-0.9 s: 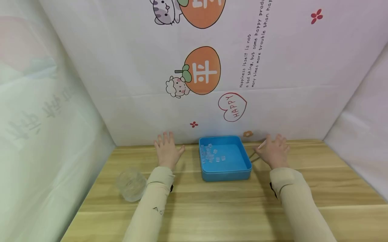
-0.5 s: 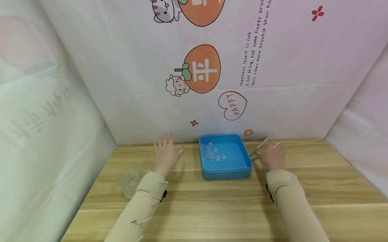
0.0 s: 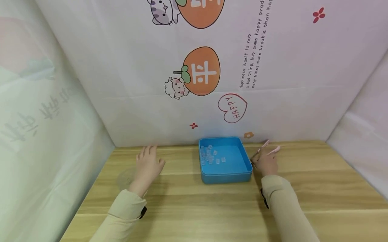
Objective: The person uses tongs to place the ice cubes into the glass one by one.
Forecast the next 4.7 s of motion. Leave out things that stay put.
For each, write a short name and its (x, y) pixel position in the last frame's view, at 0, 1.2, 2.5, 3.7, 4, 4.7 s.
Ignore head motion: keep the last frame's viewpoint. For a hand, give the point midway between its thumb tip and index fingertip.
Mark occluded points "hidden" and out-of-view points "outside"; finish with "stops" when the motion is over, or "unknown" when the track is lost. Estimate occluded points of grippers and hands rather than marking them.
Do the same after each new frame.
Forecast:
clear drinking glass: (128, 182) (136, 184) (137, 183) (142, 179) (144, 179) (148, 176)
pink-tipped tongs: (263, 153) (272, 154) (269, 155) (268, 151) (266, 150) (264, 150)
left hand: (163, 152) (138, 173) (139, 176) (144, 176) (145, 175) (150, 172)
right hand: (261, 154) (269, 161) (271, 163) (272, 157) (270, 155) (269, 153)

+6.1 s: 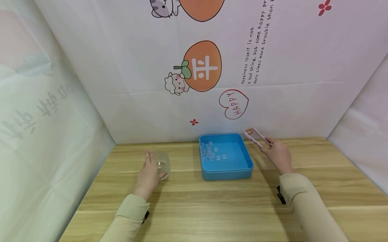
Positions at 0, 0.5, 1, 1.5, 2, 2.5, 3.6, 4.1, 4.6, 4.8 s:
clear drinking glass: (159, 166) (162, 164) (166, 161) (172, 158) (177, 157) (179, 156) (185, 156) (189, 156) stops
pink-tipped tongs: (261, 142) (260, 141) (256, 143) (248, 147) (244, 153) (242, 156) stops
left hand: (162, 162) (165, 160) (170, 158) (176, 154) (181, 153) (183, 152) (189, 152) stops
right hand: (267, 144) (266, 144) (262, 145) (254, 149) (248, 154) (246, 157) stops

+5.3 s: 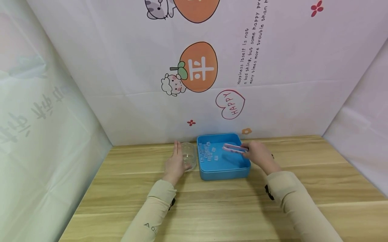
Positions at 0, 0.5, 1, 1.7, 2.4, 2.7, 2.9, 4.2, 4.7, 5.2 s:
pink-tipped tongs: (241, 150) (229, 143) (212, 149) (207, 151) (206, 151) (207, 150) (211, 148) (231, 157) stops
clear ice cube: (225, 147) (213, 139) (196, 146) (191, 149) hidden hidden hidden hidden hidden hidden
right hand: (245, 150) (235, 145) (217, 150) (210, 153) (210, 154) (211, 152) (214, 150) (235, 158) stops

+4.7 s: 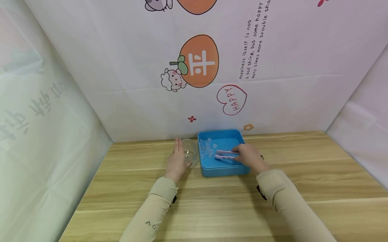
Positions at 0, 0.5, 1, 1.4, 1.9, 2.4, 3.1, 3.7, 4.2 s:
pink-tipped tongs: (232, 155) (233, 155) (235, 147) (232, 142) (217, 143) (209, 148) (207, 148) (208, 148) (212, 143)
clear ice cube: (217, 155) (218, 155) (220, 144) (216, 136) (200, 139) (193, 144) (191, 145) hidden hidden
right hand: (237, 156) (237, 156) (239, 149) (236, 144) (221, 145) (214, 150) (212, 150) (212, 150) (216, 144)

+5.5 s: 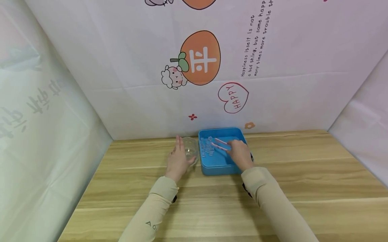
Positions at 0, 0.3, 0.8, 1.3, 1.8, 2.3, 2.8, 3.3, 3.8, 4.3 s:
pink-tipped tongs: (226, 147) (226, 146) (225, 148) (225, 149) (228, 147) (230, 144) (223, 140) (213, 141) (208, 147) (207, 147)
clear ice cube: (215, 144) (215, 144) (215, 144) (215, 144) (215, 143) (216, 138) (209, 133) (197, 135) (193, 142) hidden
right hand: (230, 148) (230, 148) (230, 149) (231, 150) (232, 149) (234, 145) (228, 141) (217, 143) (213, 148) (212, 149)

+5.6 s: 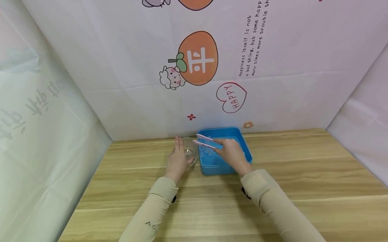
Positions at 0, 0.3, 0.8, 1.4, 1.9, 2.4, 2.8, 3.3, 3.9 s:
pink-tipped tongs: (212, 144) (217, 144) (221, 151) (222, 152) (222, 153) (223, 154) (223, 152) (223, 146) (216, 142)
clear ice cube: (210, 153) (210, 153) (210, 153) (210, 153) (209, 152) (209, 152) (210, 149) (209, 140) (201, 136)
right hand: (216, 145) (222, 146) (226, 152) (227, 154) (228, 154) (228, 154) (229, 152) (228, 147) (221, 144)

